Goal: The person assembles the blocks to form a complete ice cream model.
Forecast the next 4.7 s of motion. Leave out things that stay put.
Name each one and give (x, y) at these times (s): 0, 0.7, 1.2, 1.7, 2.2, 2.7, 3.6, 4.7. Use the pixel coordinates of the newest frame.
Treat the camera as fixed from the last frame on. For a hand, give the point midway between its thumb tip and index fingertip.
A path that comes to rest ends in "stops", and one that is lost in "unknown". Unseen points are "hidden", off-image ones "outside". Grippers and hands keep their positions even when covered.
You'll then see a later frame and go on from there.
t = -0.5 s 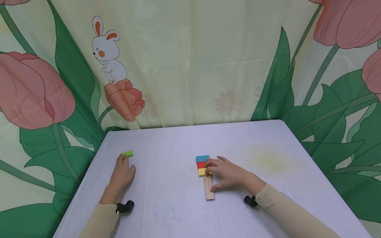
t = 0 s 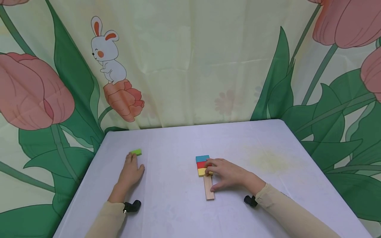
green rectangular block: (136, 152) (149, 151) (161, 150) (172, 150) (182, 150) (186, 150) (195, 151) (201, 152)
left hand: (138, 160) (151, 158) (163, 158) (175, 158) (186, 158) (185, 153) (186, 147) (194, 149)
right hand: (210, 184) (210, 184) (210, 184) (210, 184) (210, 184) (209, 178) (222, 137) (221, 140)

